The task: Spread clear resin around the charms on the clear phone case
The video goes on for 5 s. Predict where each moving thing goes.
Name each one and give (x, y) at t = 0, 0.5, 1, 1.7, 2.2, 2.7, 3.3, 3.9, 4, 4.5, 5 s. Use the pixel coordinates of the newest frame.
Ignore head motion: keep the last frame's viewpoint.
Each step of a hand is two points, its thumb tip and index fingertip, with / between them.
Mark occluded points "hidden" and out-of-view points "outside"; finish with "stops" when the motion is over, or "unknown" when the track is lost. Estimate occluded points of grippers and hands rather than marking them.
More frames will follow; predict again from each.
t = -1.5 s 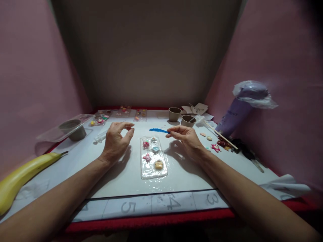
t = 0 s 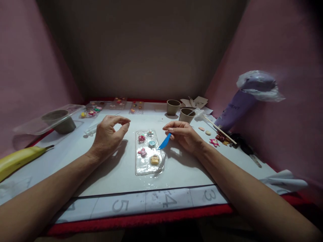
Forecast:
blue plastic spatula knife: (166, 141) (167, 147) (165, 147) (165, 146) (164, 143) (163, 143) (162, 142) (161, 144) (160, 144) (162, 138) (163, 134)
right hand: (167, 130)/(165, 129) (168, 134)/(163, 132) (167, 133)/(162, 131) (168, 133)/(163, 130) (167, 131)/(163, 129) (165, 132)/(163, 130) (164, 130)/(163, 129) (163, 132)/(161, 131) (163, 133)/(161, 132) (166, 129)/(164, 127) (170, 123)/(168, 122)

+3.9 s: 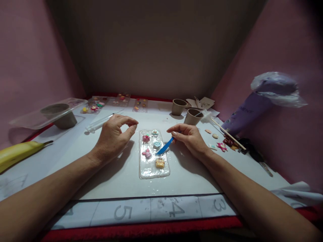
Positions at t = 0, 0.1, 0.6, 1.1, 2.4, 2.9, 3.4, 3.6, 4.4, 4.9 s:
blue plastic spatula knife: (167, 145) (167, 146) (169, 139) (169, 135) (170, 136) (169, 137) (169, 137) (169, 136) (169, 135) (180, 121)
right hand: (170, 133)/(168, 132) (170, 134)/(167, 133) (173, 130)/(171, 128) (178, 124)/(176, 123) (180, 127)/(175, 125) (179, 128)/(174, 127) (178, 128)/(173, 126) (180, 126)/(176, 124) (177, 125)/(175, 123) (190, 115)/(189, 112)

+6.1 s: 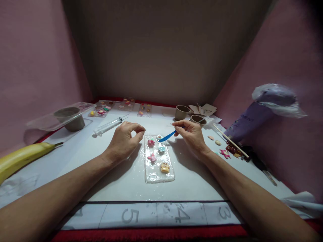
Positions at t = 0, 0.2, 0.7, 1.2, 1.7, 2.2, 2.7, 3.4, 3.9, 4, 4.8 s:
blue plastic spatula knife: (169, 136) (168, 136) (167, 137) (169, 136) (167, 139) (168, 135) (164, 138) (162, 138) (162, 137) (162, 137) (159, 134)
right hand: (175, 126)/(171, 125) (173, 127)/(171, 126) (173, 127)/(171, 127) (175, 127)/(172, 126) (172, 129)/(170, 128) (176, 126)/(174, 124) (175, 132)/(169, 131) (173, 135)/(167, 134) (174, 134)/(168, 133) (174, 134)/(168, 133) (172, 135)/(165, 131)

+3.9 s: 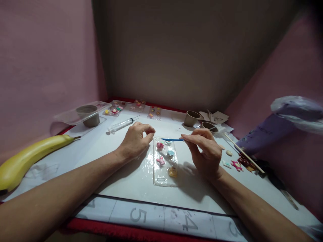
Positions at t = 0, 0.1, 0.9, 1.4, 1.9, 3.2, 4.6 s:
blue plastic spatula knife: (174, 140) (174, 140) (171, 137) (169, 134) (170, 135) (169, 137) (170, 139)
right hand: (186, 138)/(181, 137) (186, 138)/(181, 137) (183, 139)/(178, 134) (182, 139)/(176, 132) (184, 140)/(178, 133) (184, 144)/(177, 136) (184, 146)/(176, 138)

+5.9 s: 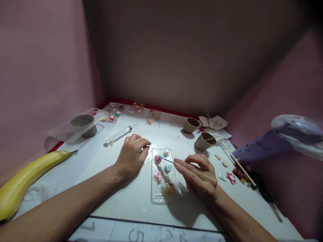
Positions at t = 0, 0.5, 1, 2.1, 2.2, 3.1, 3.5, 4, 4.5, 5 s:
blue plastic spatula knife: (168, 161) (168, 161) (169, 161) (186, 151) (187, 152) (183, 171) (181, 169) (178, 171) (176, 173) (179, 170)
right hand: (183, 168)/(174, 164) (184, 169)/(176, 164) (184, 168)/(178, 165) (199, 149)/(200, 143) (200, 146)/(201, 138) (189, 156)/(182, 151) (188, 156)/(181, 152) (184, 156)/(179, 153) (181, 158)/(177, 154) (185, 157)/(180, 153)

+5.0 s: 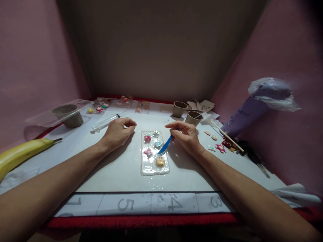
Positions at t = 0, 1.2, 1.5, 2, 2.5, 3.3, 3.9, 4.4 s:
blue plastic spatula knife: (167, 144) (168, 146) (165, 141) (159, 133) (157, 132) stops

